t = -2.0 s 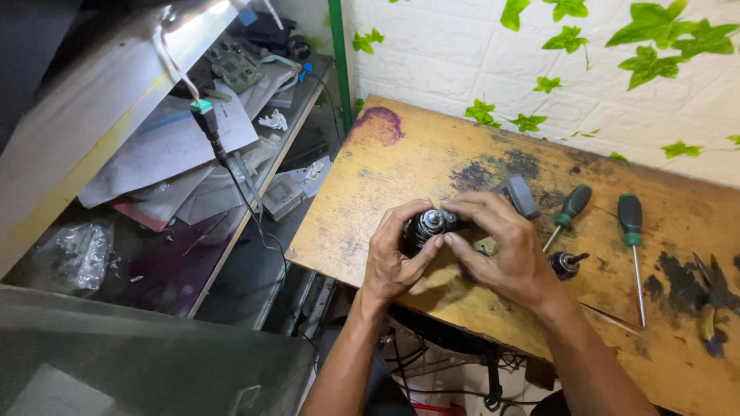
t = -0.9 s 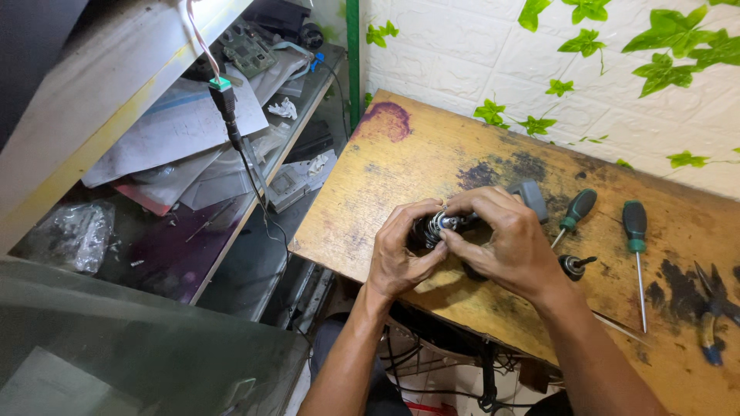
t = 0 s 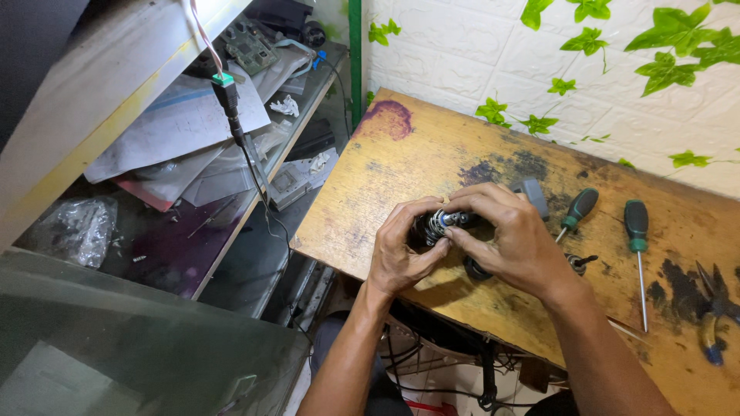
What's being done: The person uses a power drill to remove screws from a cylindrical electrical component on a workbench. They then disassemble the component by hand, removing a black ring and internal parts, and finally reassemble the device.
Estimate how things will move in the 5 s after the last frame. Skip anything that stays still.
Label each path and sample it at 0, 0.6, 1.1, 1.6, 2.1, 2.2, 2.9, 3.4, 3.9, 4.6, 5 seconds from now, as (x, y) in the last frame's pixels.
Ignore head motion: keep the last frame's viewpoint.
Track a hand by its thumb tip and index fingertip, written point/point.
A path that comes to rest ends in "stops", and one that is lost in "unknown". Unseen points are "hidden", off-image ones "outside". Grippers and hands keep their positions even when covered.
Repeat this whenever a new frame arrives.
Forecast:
left hand: (451, 238)/(443, 208) (449, 237)/(440, 207) (450, 238)/(441, 206) (449, 236)/(439, 204) (444, 230)/(431, 196) (445, 230)/(431, 198) (445, 226)/(433, 192) (441, 224)/(431, 195) (441, 224)/(430, 195) (435, 227)/(427, 198) (434, 224)/(426, 198)
right hand: (450, 231)/(443, 212) (446, 226)/(445, 212) (450, 227)/(442, 211) (448, 225)/(439, 211) (444, 215)/(437, 200) (447, 213)/(439, 198) (441, 209)/(444, 201) (442, 211)/(445, 203) (444, 211)/(446, 201) (440, 212)/(439, 203) (443, 209)/(431, 200)

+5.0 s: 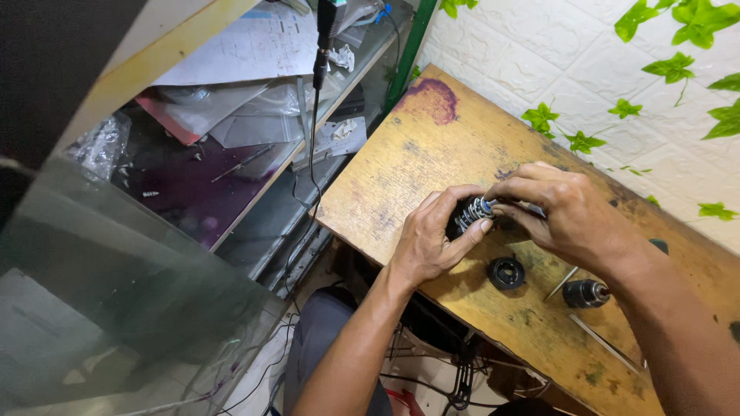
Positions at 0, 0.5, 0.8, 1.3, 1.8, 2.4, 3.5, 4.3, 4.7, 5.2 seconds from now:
black and grey cordless drill: (466, 217) (466, 216) (465, 216) (464, 218) (465, 218) (464, 217) (465, 217) (476, 225) (480, 225) (488, 225)
left hand: (487, 223)/(482, 194) (484, 225)/(480, 192) (485, 223)/(482, 192) (485, 225)/(484, 193) (486, 226)/(481, 194) (486, 225)/(480, 194) (487, 224)/(480, 192) (480, 201)/(476, 175) (476, 202)/(478, 186) (477, 205)/(490, 196)
right hand: (496, 209)/(483, 196) (494, 213)/(490, 190) (489, 205)/(500, 196) (492, 209)/(489, 199) (491, 215)/(491, 202) (489, 211)/(507, 209) (487, 212)/(483, 205) (489, 210)/(486, 196) (526, 218)/(525, 198) (495, 292)/(510, 273)

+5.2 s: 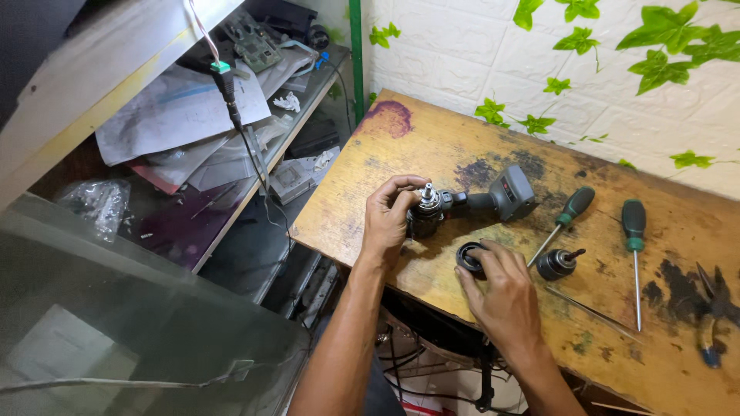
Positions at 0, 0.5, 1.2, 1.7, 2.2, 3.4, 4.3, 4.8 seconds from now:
black and grey cordless drill: (431, 210) (429, 211) (424, 219) (422, 220) (412, 219) (416, 207) (423, 196) (425, 195)
black clutch collar ring: (472, 259) (477, 251) (430, 182) (430, 190) (418, 194) (424, 197) stops
left hand: (417, 195)/(427, 186) (415, 194)/(422, 180) (412, 192)/(421, 179) (415, 192)/(420, 180) (393, 197)/(401, 171) (440, 209)/(431, 174) (447, 206)/(433, 182) (449, 206)/(438, 184)
right hand: (459, 272)/(471, 253) (467, 266)/(490, 240) (422, 201)/(424, 175) (421, 214)/(424, 188) (430, 213)/(427, 192) (442, 199)/(429, 194) stops

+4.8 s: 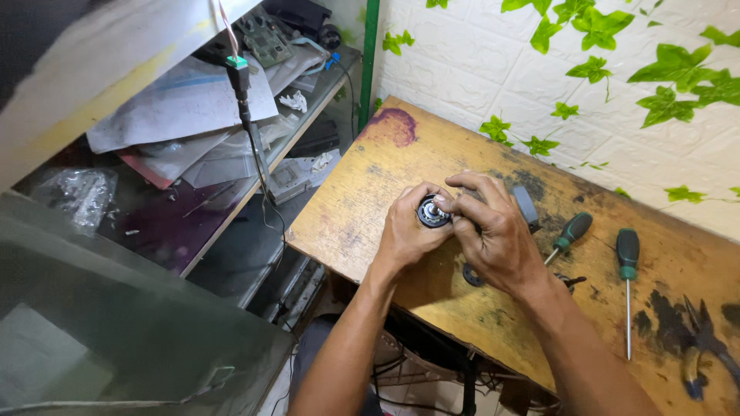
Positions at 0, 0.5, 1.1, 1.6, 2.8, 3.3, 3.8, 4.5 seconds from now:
black and grey cordless drill: (435, 211) (433, 212) (434, 213) (435, 214) (412, 224) (413, 225) (435, 211) (436, 208)
left hand: (457, 224)/(447, 201) (458, 225)/(449, 204) (457, 230)/(448, 207) (461, 231)/(452, 205) (446, 237)/(426, 190) (443, 231)/(432, 186) (462, 226)/(443, 197) (461, 227)/(451, 201)

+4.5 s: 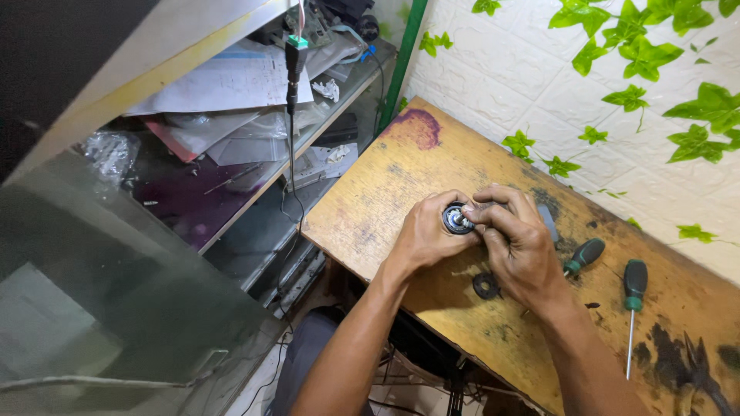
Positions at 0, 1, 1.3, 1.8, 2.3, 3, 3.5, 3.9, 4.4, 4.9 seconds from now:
black and grey cordless drill: (458, 218) (459, 220) (459, 219) (459, 221) (457, 221) (458, 222) (460, 221) (460, 221) (459, 224) (465, 232)
black clutch collar ring: (458, 218) (459, 220) (460, 220) (458, 222) (456, 223) (456, 224) (458, 223) (459, 224) (458, 226) (452, 233)
left hand: (480, 240)/(472, 213) (478, 245)/(473, 217) (473, 248)/(472, 224) (471, 251)/(476, 223) (479, 247)/(477, 219) (478, 240)/(472, 216) (476, 236)/(473, 210) (478, 230)/(470, 212) (484, 233)/(462, 212) (475, 244)/(457, 217)
right hand: (483, 223)/(468, 220) (491, 221)/(470, 221) (489, 221)/(468, 221) (489, 221)/(468, 223) (494, 224)/(472, 223) (479, 223)/(475, 225) (478, 226)/(474, 228) (478, 223)/(476, 228) (477, 152)/(454, 153) (432, 164)/(430, 165)

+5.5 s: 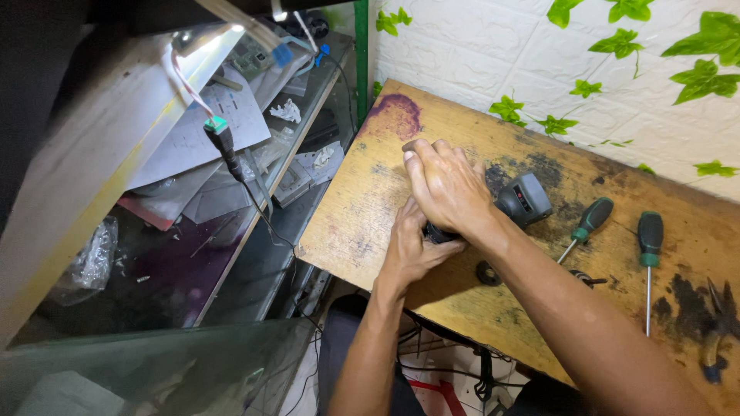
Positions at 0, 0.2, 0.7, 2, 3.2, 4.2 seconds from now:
black and grey cordless drill: (451, 232) (434, 236) (426, 236) (435, 234) (428, 238) (453, 232)
left hand: (468, 246)/(448, 219) (469, 253)/(449, 213) (462, 247)/(447, 215) (472, 245)/(433, 218) (467, 247)/(433, 218) (477, 252)/(450, 211)

